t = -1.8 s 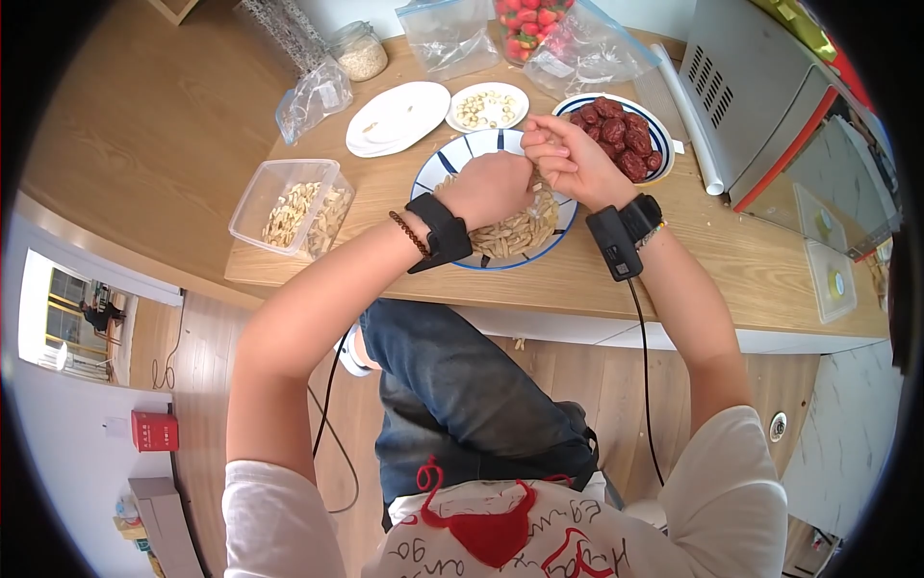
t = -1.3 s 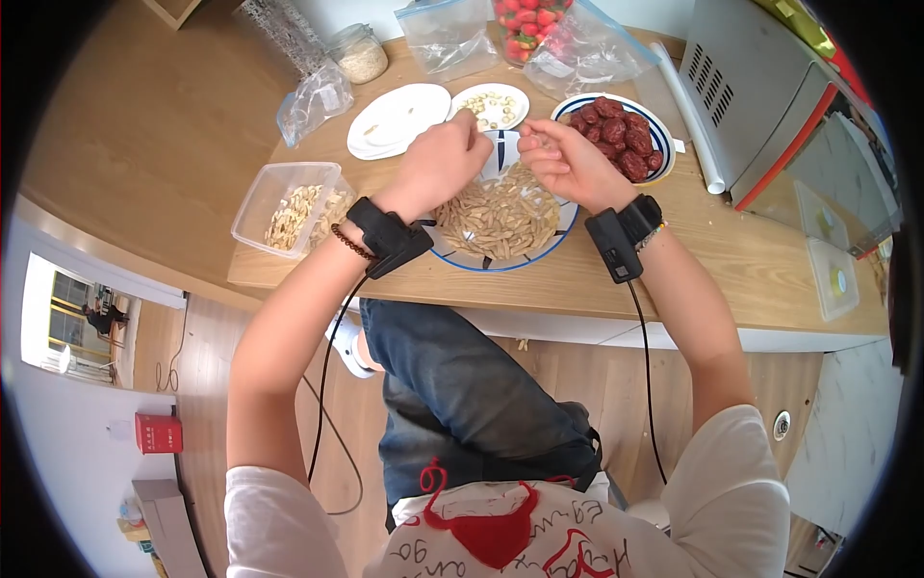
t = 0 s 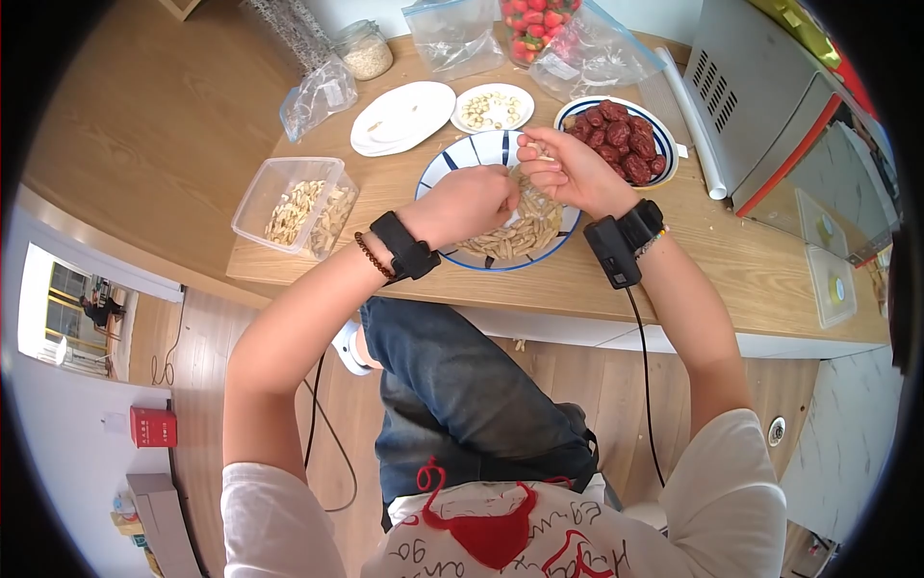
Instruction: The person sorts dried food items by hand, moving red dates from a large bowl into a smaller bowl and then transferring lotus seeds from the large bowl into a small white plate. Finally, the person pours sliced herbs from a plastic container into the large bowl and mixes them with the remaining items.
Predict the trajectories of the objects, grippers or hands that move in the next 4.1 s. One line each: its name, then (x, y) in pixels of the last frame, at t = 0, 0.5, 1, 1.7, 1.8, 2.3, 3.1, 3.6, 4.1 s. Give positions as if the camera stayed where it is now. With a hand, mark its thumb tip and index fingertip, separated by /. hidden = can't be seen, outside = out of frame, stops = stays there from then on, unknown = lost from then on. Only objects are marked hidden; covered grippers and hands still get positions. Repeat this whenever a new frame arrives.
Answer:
left hand: (507, 213)/(506, 204) (500, 207)/(498, 197) (498, 193)/(496, 189) (525, 157)/(516, 147) (527, 157)/(514, 148) (531, 157)/(510, 163) (520, 155)/(511, 156) (514, 227)/(517, 216) (516, 229)/(522, 214)

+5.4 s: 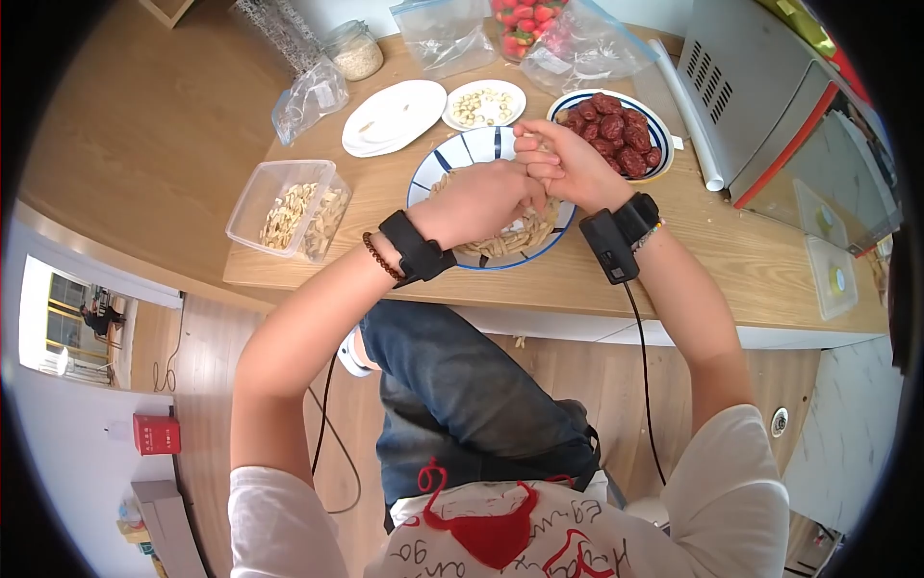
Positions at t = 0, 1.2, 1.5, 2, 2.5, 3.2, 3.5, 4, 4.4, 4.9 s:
left hand: (524, 207)/(533, 207) (517, 216)/(516, 210) (522, 216)/(519, 206) (520, 211)/(513, 206) (520, 205)/(515, 201) (532, 149)/(518, 141) (516, 172)/(508, 164) (533, 213)/(535, 204) (525, 208)/(528, 199) (536, 212)/(533, 207)

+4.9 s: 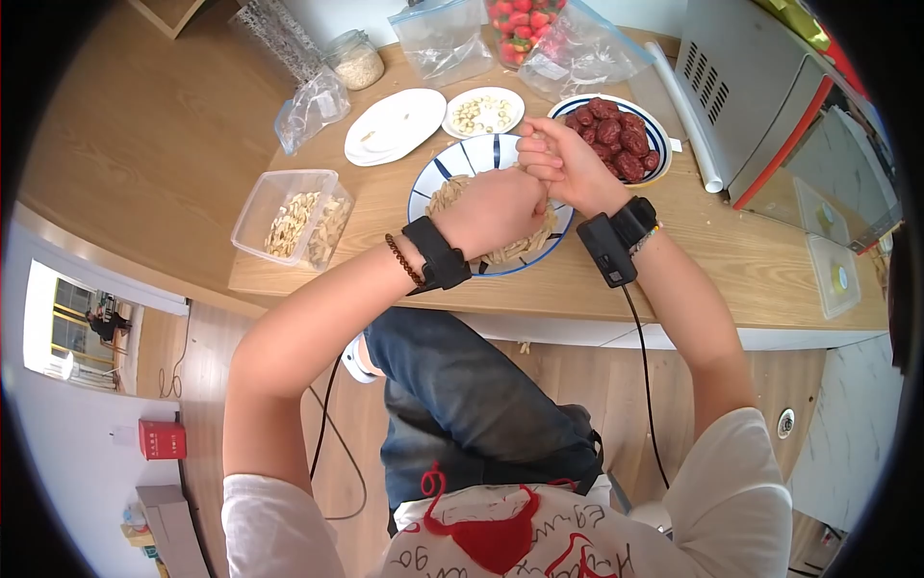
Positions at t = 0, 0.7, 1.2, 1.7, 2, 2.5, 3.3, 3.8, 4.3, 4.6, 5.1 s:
small tan dried root piece: hidden hidden hidden hidden hidden hidden hidden hidden (511, 208) (510, 207) (466, 124)
left hand: (534, 218)/(531, 213) (534, 219)/(529, 214) (489, 173)/(487, 174) (493, 183)/(487, 180) (531, 223)/(545, 200) (545, 220)/(546, 205) (528, 224)/(539, 204) (513, 227)/(526, 206) (506, 218)/(517, 206) (504, 213)/(516, 207) (463, 135)/(467, 124)

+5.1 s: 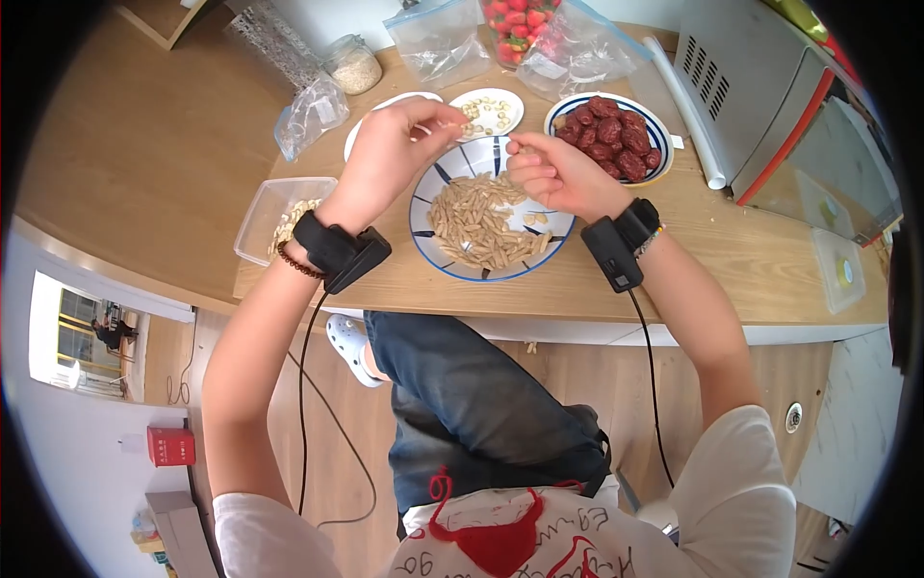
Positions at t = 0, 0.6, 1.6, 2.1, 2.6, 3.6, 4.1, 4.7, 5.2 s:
handful of pale herb slices: (533, 150) (538, 148) (543, 145) (542, 145) (540, 146) (535, 147) (529, 152) (274, 155) (280, 219)
small tan dried root piece: (465, 127) (405, 120) stops
left hand: (461, 139)/(465, 128) (496, 188)/(497, 179) (521, 229)/(525, 220) (515, 216)/(517, 215) (507, 219)/(515, 206) (350, 160)/(343, 150) (282, 163)/(291, 159) (342, 139)/(364, 124) (355, 150)/(368, 140)
right hand: (517, 136)/(517, 151) (522, 133)/(524, 144) (525, 130)/(526, 140) (524, 130)/(523, 142) (523, 131)/(524, 143) (521, 133)/(523, 145) (510, 134)/(522, 149) (262, 152)/(267, 163) (249, 185)/(259, 199)

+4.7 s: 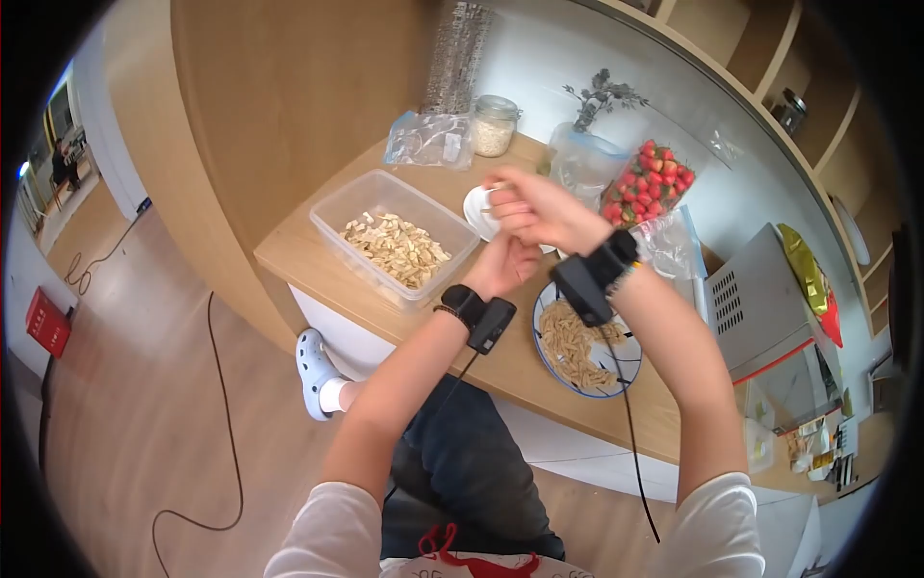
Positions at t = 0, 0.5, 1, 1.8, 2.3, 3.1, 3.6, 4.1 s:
handful of pale herb slices: (505, 191) (422, 233) hidden hidden hidden hidden hidden hidden
left hand: (521, 212)/(545, 216) (508, 223)/(528, 225) (519, 226)/(532, 230) (531, 234)/(544, 236) (527, 233)/(540, 233) stops
right hand: (494, 175)/(492, 190) (420, 176)/(408, 195) (597, 328)/(599, 321) (621, 363)/(617, 355) (614, 363)/(612, 357) (610, 372)/(613, 363) stops

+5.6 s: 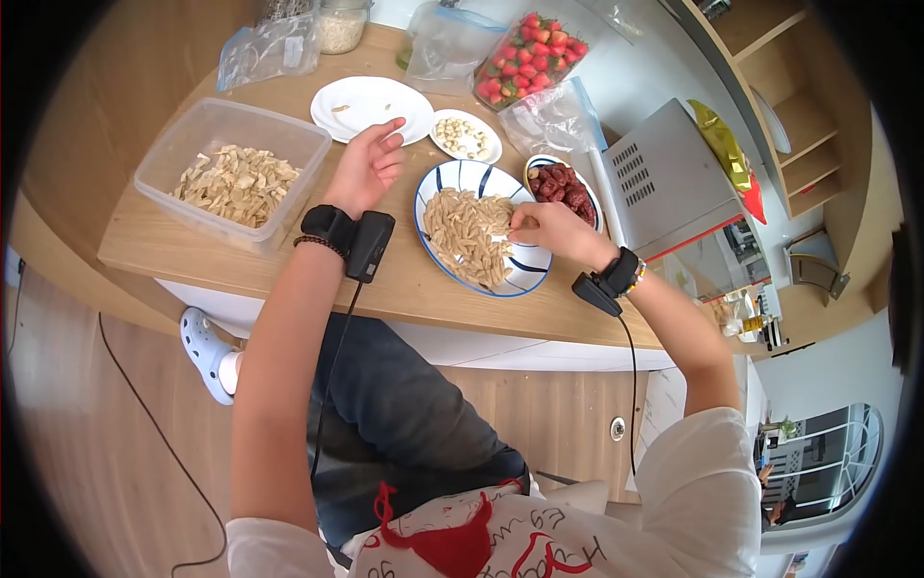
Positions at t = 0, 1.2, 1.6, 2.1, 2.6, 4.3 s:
right hand: (515, 238)/(522, 232) (519, 247)/(515, 244) (512, 253)/(509, 239) (505, 243)/(501, 231) (502, 244)/(498, 229) (527, 186)/(544, 205)

